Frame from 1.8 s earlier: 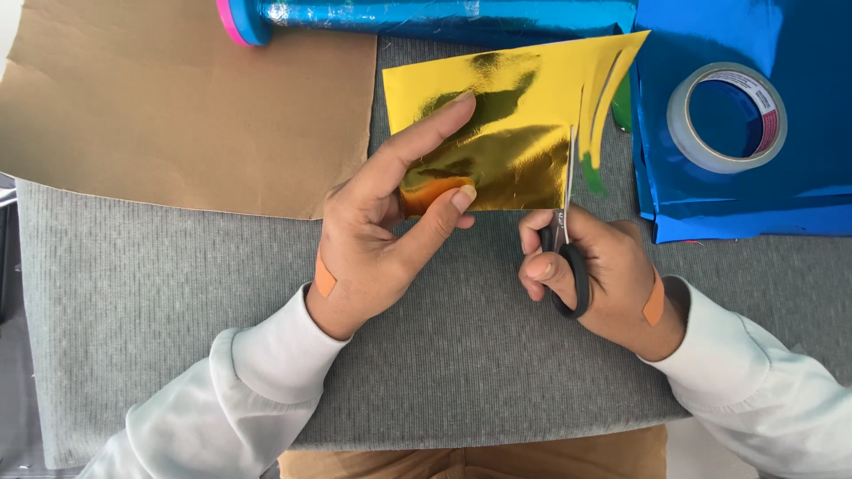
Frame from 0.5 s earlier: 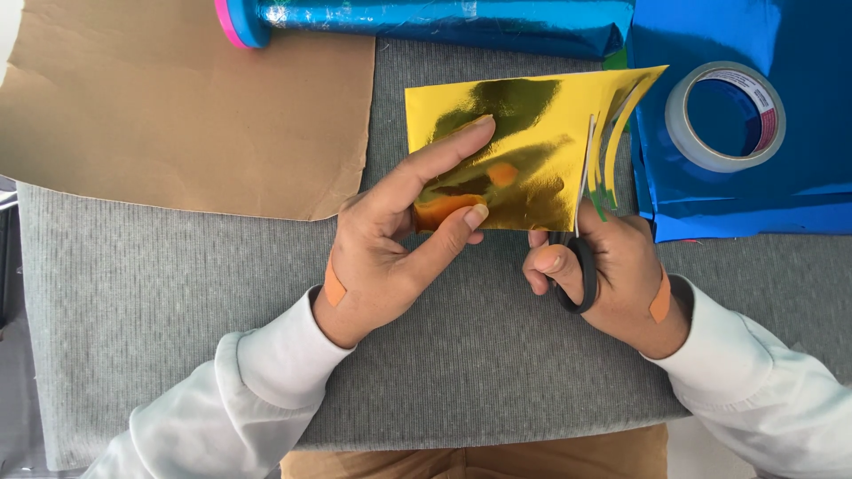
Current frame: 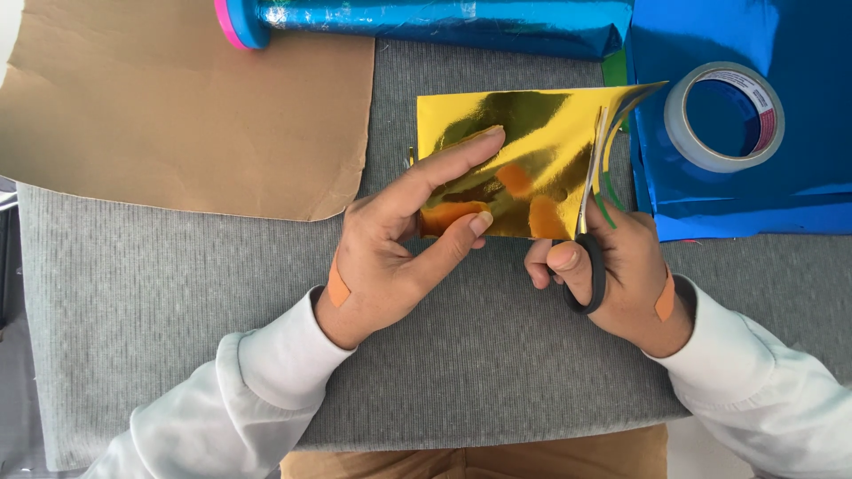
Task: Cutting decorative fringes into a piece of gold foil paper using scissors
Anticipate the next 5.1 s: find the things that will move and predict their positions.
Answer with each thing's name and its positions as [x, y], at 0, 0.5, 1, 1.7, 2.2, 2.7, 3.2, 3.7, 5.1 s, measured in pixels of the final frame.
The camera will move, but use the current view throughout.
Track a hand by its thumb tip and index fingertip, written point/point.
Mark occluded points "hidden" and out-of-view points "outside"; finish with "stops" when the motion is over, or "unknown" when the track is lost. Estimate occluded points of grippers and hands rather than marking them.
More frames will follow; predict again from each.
gold foil sheet: [514, 162] [516, 165] [513, 163] [453, 100] [463, 110] [467, 115] [465, 116] [467, 116] [486, 138]
black-handled scissors: [583, 224] [585, 220] [583, 218] [547, 238] [546, 240] [548, 239] [549, 237] [549, 237] [557, 233]
left hand: [481, 220]/[488, 146] [483, 223]/[493, 149] [483, 221]/[490, 148] [438, 181]/[414, 91] [451, 187]/[434, 100] [455, 192]/[438, 103] [455, 190]/[438, 101] [456, 193]/[437, 100] [470, 208]/[462, 126]
right hand: [554, 252]/[543, 249] [548, 237]/[553, 249] [545, 238]/[526, 187] [529, 297]/[502, 238] [521, 293]/[505, 248] [519, 283]/[512, 255] [518, 274]/[519, 264] [514, 277]/[521, 269] [522, 258]/[527, 263]

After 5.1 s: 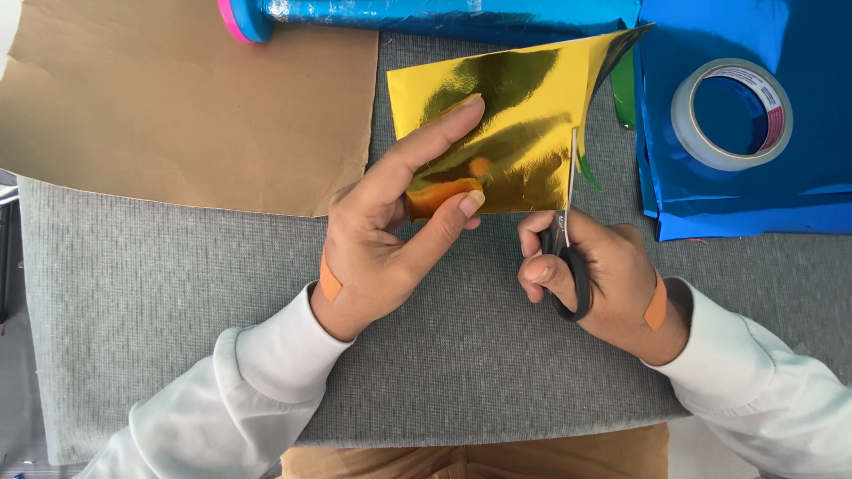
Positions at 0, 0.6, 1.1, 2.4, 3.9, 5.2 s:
gold foil sheet: [493, 133] [508, 152] [507, 152] [521, 167] [485, 123] [473, 117]
black-handled scissors: [563, 230] [574, 233] [575, 230] [589, 225] [560, 233] [550, 242]
left hand: [476, 204]/[468, 121] [484, 215]/[485, 132] [483, 214]/[485, 135] [492, 223]/[502, 148] [468, 197]/[455, 107] [465, 192]/[451, 103]
right hand: [528, 256]/[531, 261] [548, 263]/[537, 249] [543, 260]/[540, 251] [556, 250]/[550, 257] [540, 283]/[515, 238] [523, 282]/[516, 261]

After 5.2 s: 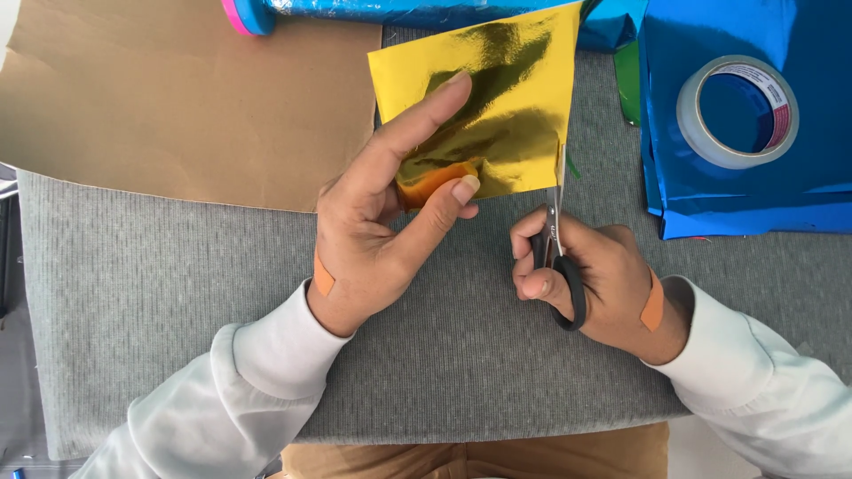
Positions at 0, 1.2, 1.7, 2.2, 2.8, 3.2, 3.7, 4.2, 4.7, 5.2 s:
gold foil sheet: [479, 112] [487, 125] [497, 135] [498, 136] [514, 155] [515, 154] [515, 155] [517, 159] [527, 171] [526, 170]
black-handled scissors: [555, 239] [561, 239] [567, 238] [567, 235] [578, 237] [580, 234] [580, 232] [582, 233] [591, 228] [591, 224]
left hand: [470, 188]/[458, 98] [463, 190]/[466, 110] [473, 201]/[477, 122] [473, 198]/[477, 123] [485, 209]/[494, 138] [485, 210]/[493, 136] [485, 209]/[495, 137] [487, 212]/[498, 139] [495, 218]/[515, 151] [493, 218]/[515, 152]
right hand: [527, 280]/[520, 258] [534, 288]/[524, 262] [544, 276]/[534, 264] [534, 269]/[536, 269] [560, 274]/[535, 255] [551, 267]/[539, 251] [547, 263]/[543, 259] [554, 269]/[538, 251] [559, 245]/[536, 218] [556, 245]/[544, 240]

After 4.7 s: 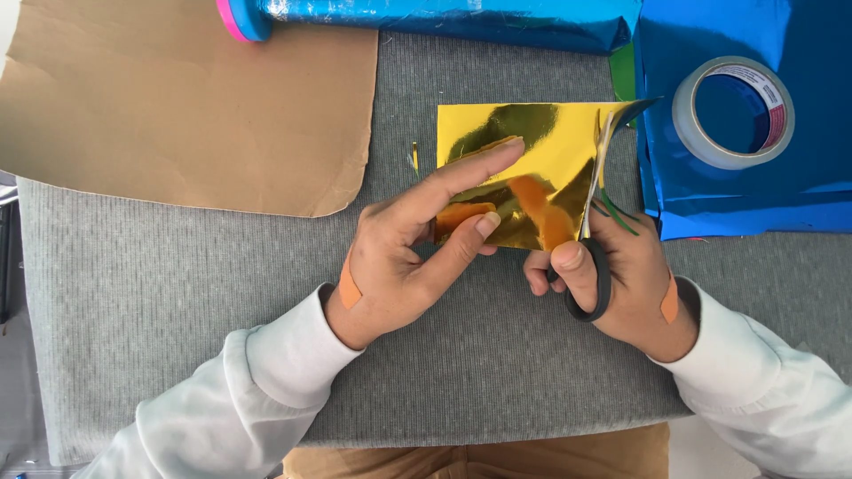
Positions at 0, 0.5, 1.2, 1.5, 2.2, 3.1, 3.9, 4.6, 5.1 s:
gold foil sheet: [519, 174] [519, 173] [517, 169] [492, 138] [468, 121] [468, 123] [466, 121] [465, 123] [490, 147]
black-handled scissors: [586, 230] [585, 226] [588, 219] [569, 231] [550, 246] [548, 243] [549, 241] [551, 238] [565, 243]
left hand: [488, 222]/[507, 154] [487, 222]/[507, 156] [492, 225]/[506, 154] [471, 211]/[467, 125] [458, 196]/[447, 109] [461, 197]/[448, 109] [463, 196]/[447, 106] [436, 166]/[446, 120] [459, 190]/[470, 148]
right hand: [553, 247]/[531, 221] [550, 248]/[540, 242] [548, 247]/[534, 218] [548, 279]/[520, 237] [527, 306]/[504, 251] [528, 288]/[510, 253] [518, 276]/[521, 273] [520, 277]/[529, 268] [540, 288]/[532, 262]

